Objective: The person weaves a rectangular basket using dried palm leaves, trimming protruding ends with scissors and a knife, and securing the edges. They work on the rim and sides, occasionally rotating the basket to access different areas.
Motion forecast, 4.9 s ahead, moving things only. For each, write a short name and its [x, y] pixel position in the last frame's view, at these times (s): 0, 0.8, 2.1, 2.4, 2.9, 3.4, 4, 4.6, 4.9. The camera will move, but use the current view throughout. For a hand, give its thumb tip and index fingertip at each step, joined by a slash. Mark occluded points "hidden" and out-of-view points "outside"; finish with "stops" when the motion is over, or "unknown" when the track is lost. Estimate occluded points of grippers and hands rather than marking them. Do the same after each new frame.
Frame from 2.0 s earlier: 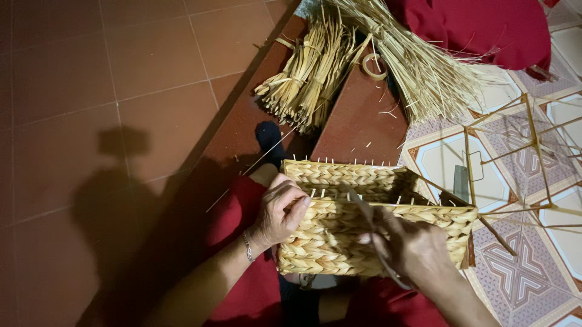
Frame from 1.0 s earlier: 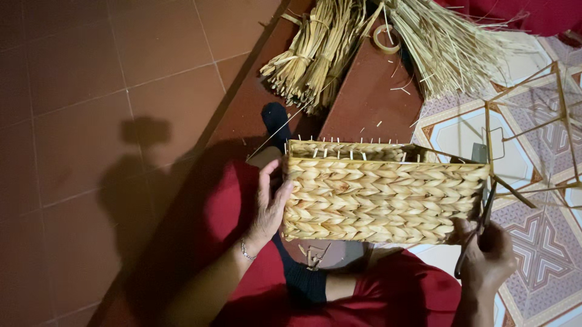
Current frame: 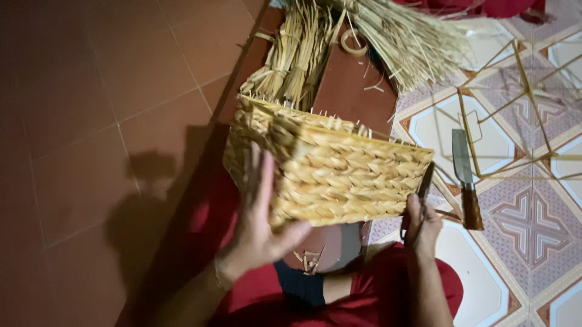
woven rectangular basket: [327, 163] [348, 200] [346, 196] [345, 196] [355, 196] [380, 194] [385, 195] [381, 193] [381, 192]
black metal scissors: [418, 204] [458, 231] [451, 275] [468, 262] [444, 253] [479, 234] [483, 232] [473, 230] [472, 229]
left hand: [307, 219]/[259, 152] [383, 284]/[396, 256] [376, 284]/[383, 266] [378, 281]/[388, 264] [353, 259]/[353, 224] [319, 198]/[304, 156] [395, 198]/[418, 180] [452, 187]/[464, 177] [438, 193]/[464, 179]
right hand: [414, 197]/[409, 201] [444, 238]/[452, 219] [423, 280]/[441, 229] [445, 270]/[456, 230] [421, 246]/[441, 227] [466, 223]/[465, 207] [461, 223]/[479, 204] [452, 222]/[469, 207] [452, 222]/[469, 208]

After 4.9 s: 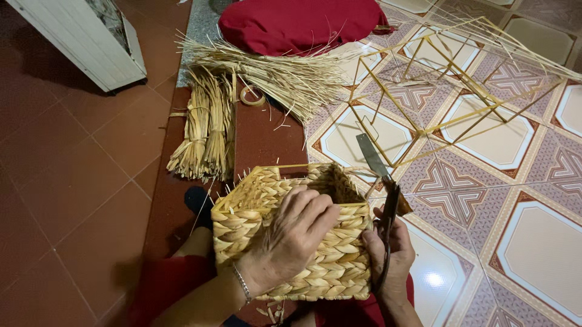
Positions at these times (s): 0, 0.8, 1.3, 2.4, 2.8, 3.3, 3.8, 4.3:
woven rectangular basket: [293, 233] [293, 229] [296, 227] [297, 227] [298, 226] [302, 225] [299, 228] [304, 227]
black metal scissors: [387, 232] [385, 226] [386, 218] [391, 215] [390, 215] [392, 209] [390, 214] [393, 210]
left hand: [324, 223]/[335, 204] [323, 228]/[334, 205] [282, 212]/[284, 201] [294, 237]/[299, 230] [300, 248]/[302, 227] [278, 233]/[291, 211] [289, 244]/[301, 221] [263, 229]/[264, 213]
right hand: [369, 232]/[378, 213] [367, 224]/[377, 209] [370, 215]/[378, 199] [375, 214]/[381, 199] [374, 213]/[380, 200] [379, 205]/[382, 195] [377, 211]/[378, 198] [379, 209]/[382, 195]

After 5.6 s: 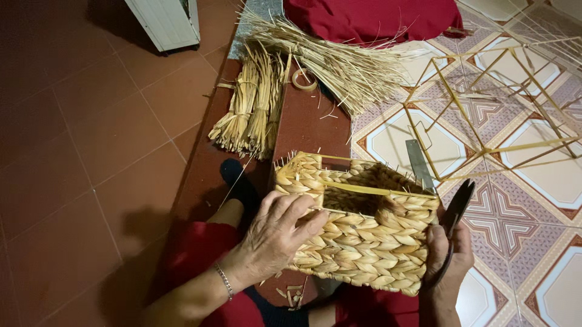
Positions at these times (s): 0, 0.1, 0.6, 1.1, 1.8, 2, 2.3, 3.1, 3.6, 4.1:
woven rectangular basket: [356, 223] [356, 223] [356, 222] [356, 221] [351, 218] [349, 217] [350, 214] stops
black metal scissors: [450, 229] [451, 227] [451, 228] [452, 227] [448, 222] [447, 223] [458, 262] [388, 263] [387, 253] [394, 266]
left hand: [309, 230]/[325, 211] [309, 231]/[325, 210] [314, 231]/[318, 206] [318, 236]/[321, 205] [336, 215]/[354, 206] [344, 223]/[350, 215] [339, 224]/[353, 215] [343, 229]/[348, 220] [345, 216]/[359, 197] [337, 216]/[365, 188]
right hand: [436, 225]/[441, 212] [436, 225]/[441, 212] [436, 224]/[440, 212] [438, 223]/[442, 209] [434, 221]/[438, 207] [432, 223]/[438, 208] [437, 266]/[463, 236] [417, 286]/[385, 240] [397, 279]/[379, 234] [395, 296]/[389, 251]

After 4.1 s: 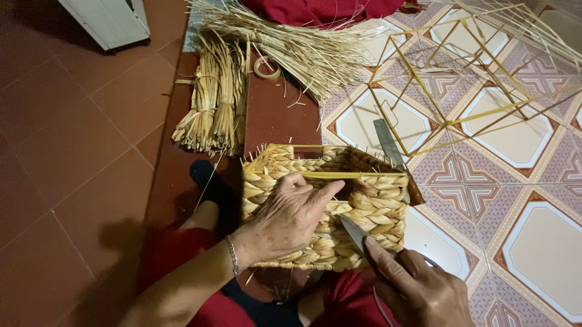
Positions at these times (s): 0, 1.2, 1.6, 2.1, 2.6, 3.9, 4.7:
woven rectangular basket: [325, 207] [325, 209] [326, 206] [333, 202] [349, 210] [350, 214] [337, 211]
black metal scissors: [375, 254] [376, 259] [418, 243] [423, 230] [439, 226] [446, 233] [437, 263]
left hand: [316, 211]/[340, 180] [327, 209]/[335, 193] [321, 200]/[338, 186] [252, 183]/[239, 152] [279, 234]/[258, 206] [284, 232]/[283, 219] [280, 200]/[273, 205]
right hand: [378, 283]/[369, 240] [376, 283]/[376, 243] [392, 246]/[418, 218] [403, 235]/[426, 213] [426, 227]/[443, 212] [430, 236]/[449, 229] [425, 257]/[441, 250]

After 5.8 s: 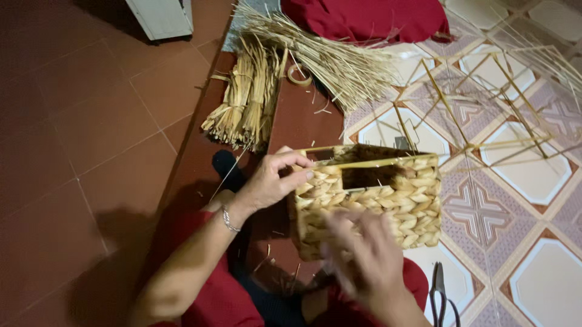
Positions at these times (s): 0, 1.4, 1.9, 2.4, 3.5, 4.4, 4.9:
woven rectangular basket: [366, 200] [357, 196] [360, 199] [360, 206] [315, 209] [333, 216] [322, 212]
left hand: [310, 177]/[312, 168] [309, 197]/[320, 186] [307, 196]/[306, 160] [244, 173]/[240, 165] [237, 204]/[236, 205] [234, 210]/[236, 210] [228, 213]/[231, 212]
right hand: [336, 240]/[336, 207] [325, 206]/[320, 185] [344, 192]/[343, 172] [386, 177]/[389, 193] [413, 187]/[401, 182] [400, 210]/[406, 194] [393, 204]/[400, 187]

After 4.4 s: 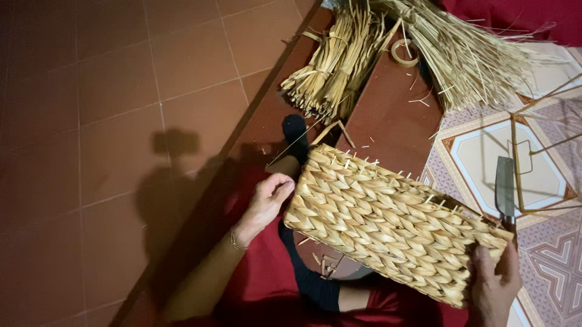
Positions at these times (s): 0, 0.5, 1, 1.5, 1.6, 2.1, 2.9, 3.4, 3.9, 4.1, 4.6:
woven rectangular basket: [393, 223] [384, 218] [376, 212] [381, 212] [381, 211] [381, 210] [376, 210] [378, 210] [376, 210] stops
left hand: [293, 183]/[294, 184] [286, 184]/[289, 183] [279, 175]/[280, 168] [438, 216]/[490, 212] [447, 222]/[498, 211] [444, 227]/[469, 217] [424, 230]/[447, 209] [408, 215]/[426, 187] [411, 209]/[417, 196] [409, 211]/[418, 198] [398, 205]/[417, 203]
right hand: [481, 248]/[496, 232] [475, 241]/[493, 223] [470, 246]/[511, 233] [468, 242]/[487, 226] [467, 242]/[484, 226] [463, 248]/[477, 228] [461, 242]/[474, 223] [469, 243]/[497, 232] [439, 237]/[469, 222] [425, 236]/[447, 213] [420, 232]/[428, 211]

